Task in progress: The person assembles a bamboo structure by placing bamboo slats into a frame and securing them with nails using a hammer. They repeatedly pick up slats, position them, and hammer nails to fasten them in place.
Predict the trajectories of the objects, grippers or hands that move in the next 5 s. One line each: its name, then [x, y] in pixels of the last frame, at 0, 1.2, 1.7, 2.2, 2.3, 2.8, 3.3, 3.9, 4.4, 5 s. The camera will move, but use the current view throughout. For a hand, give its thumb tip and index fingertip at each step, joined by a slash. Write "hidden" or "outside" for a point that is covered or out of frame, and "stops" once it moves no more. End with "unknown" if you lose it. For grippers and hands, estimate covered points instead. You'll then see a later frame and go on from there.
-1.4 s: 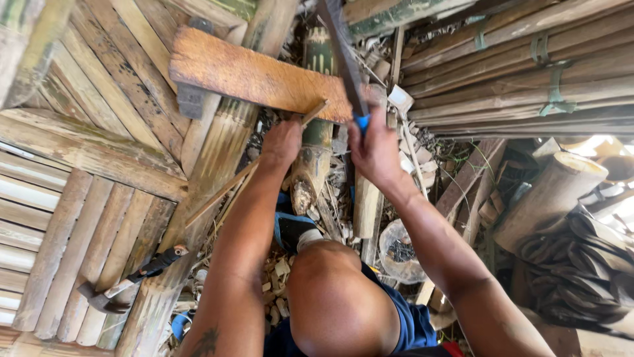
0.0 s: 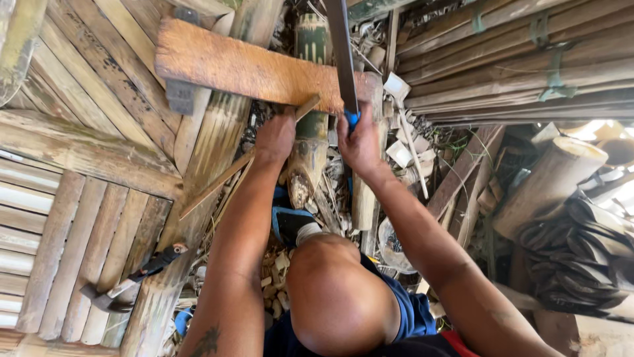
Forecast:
speckled bamboo slat: [248, 158] [270, 138] [265, 145] [230, 111] [238, 116] [225, 125] outside [11, 321] [12, 317] [4, 319]
blue-handled machete: [345, 67] [355, 68] [337, 97] [334, 74] [324, 82] [333, 76] [315, 163] stops
left hand: [288, 121]/[287, 118] [289, 126]/[302, 86] [289, 127]/[300, 81] [283, 116]/[295, 80] [286, 116]/[297, 82] [289, 114]/[296, 79] [87, 255]/[59, 229] [63, 272]/[29, 262] outside/[15, 355] outside
right hand: [344, 121]/[355, 109] [355, 129]/[367, 114] [335, 133]/[348, 129] [339, 122]/[352, 114] [339, 128]/[353, 116] [339, 132]/[350, 120] [127, 200]/[87, 187] [80, 223]/[50, 207] [82, 217]/[57, 207] [72, 217]/[47, 206]

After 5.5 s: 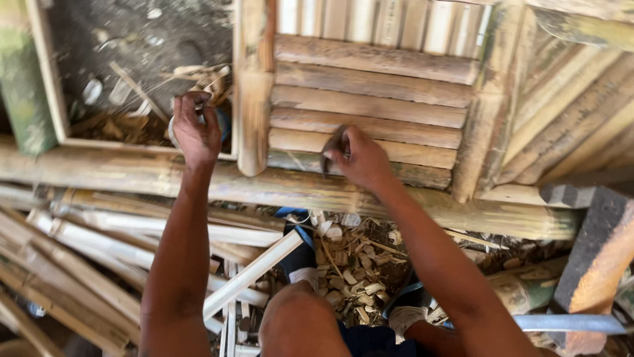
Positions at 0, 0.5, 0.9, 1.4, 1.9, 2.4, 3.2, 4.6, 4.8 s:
speckled bamboo slat: [374, 60] [374, 60] [374, 60] [374, 60] [361, 61] [355, 64] [351, 64] [350, 73] [350, 73]
claw hammer: [359, 167] [357, 175] [361, 176] [474, 137] [478, 111] [459, 100] [456, 98] [347, 120] [303, 109]
left hand: [202, 105]/[203, 96] [198, 129]/[196, 129] [235, 88]/[237, 81] [441, 53]/[446, 45] [438, 61]/[444, 59] [433, 64]/[439, 64] [412, 81]/[420, 64] [234, 111]/[237, 102] [184, 126]/[190, 121]
right hand: [333, 155]/[347, 142] [317, 154]/[336, 146] [352, 181]/[365, 171] [469, 147]/[491, 126] [479, 123]/[504, 90] [464, 119]/[488, 79] [459, 113]/[479, 76] [347, 141]/[349, 106] [308, 133]/[298, 96]

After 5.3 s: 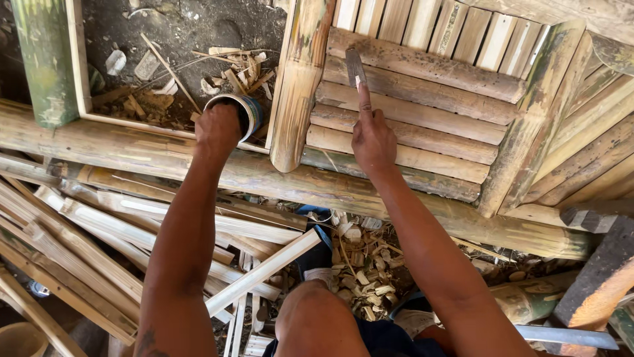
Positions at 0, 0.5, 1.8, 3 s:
speckled bamboo slat: [424, 64] [424, 64] [437, 59] [443, 51]
claw hammer: [363, 99] [358, 97] [383, 68] [395, 67]
left hand: [230, 124]/[226, 126] [223, 104]/[220, 107] [334, 24]/[338, 23] [355, 44]/outside
right hand: [362, 122]/[367, 84] [359, 125]/[362, 88] [366, 89]/[383, 52] [370, 83]/[399, 54]

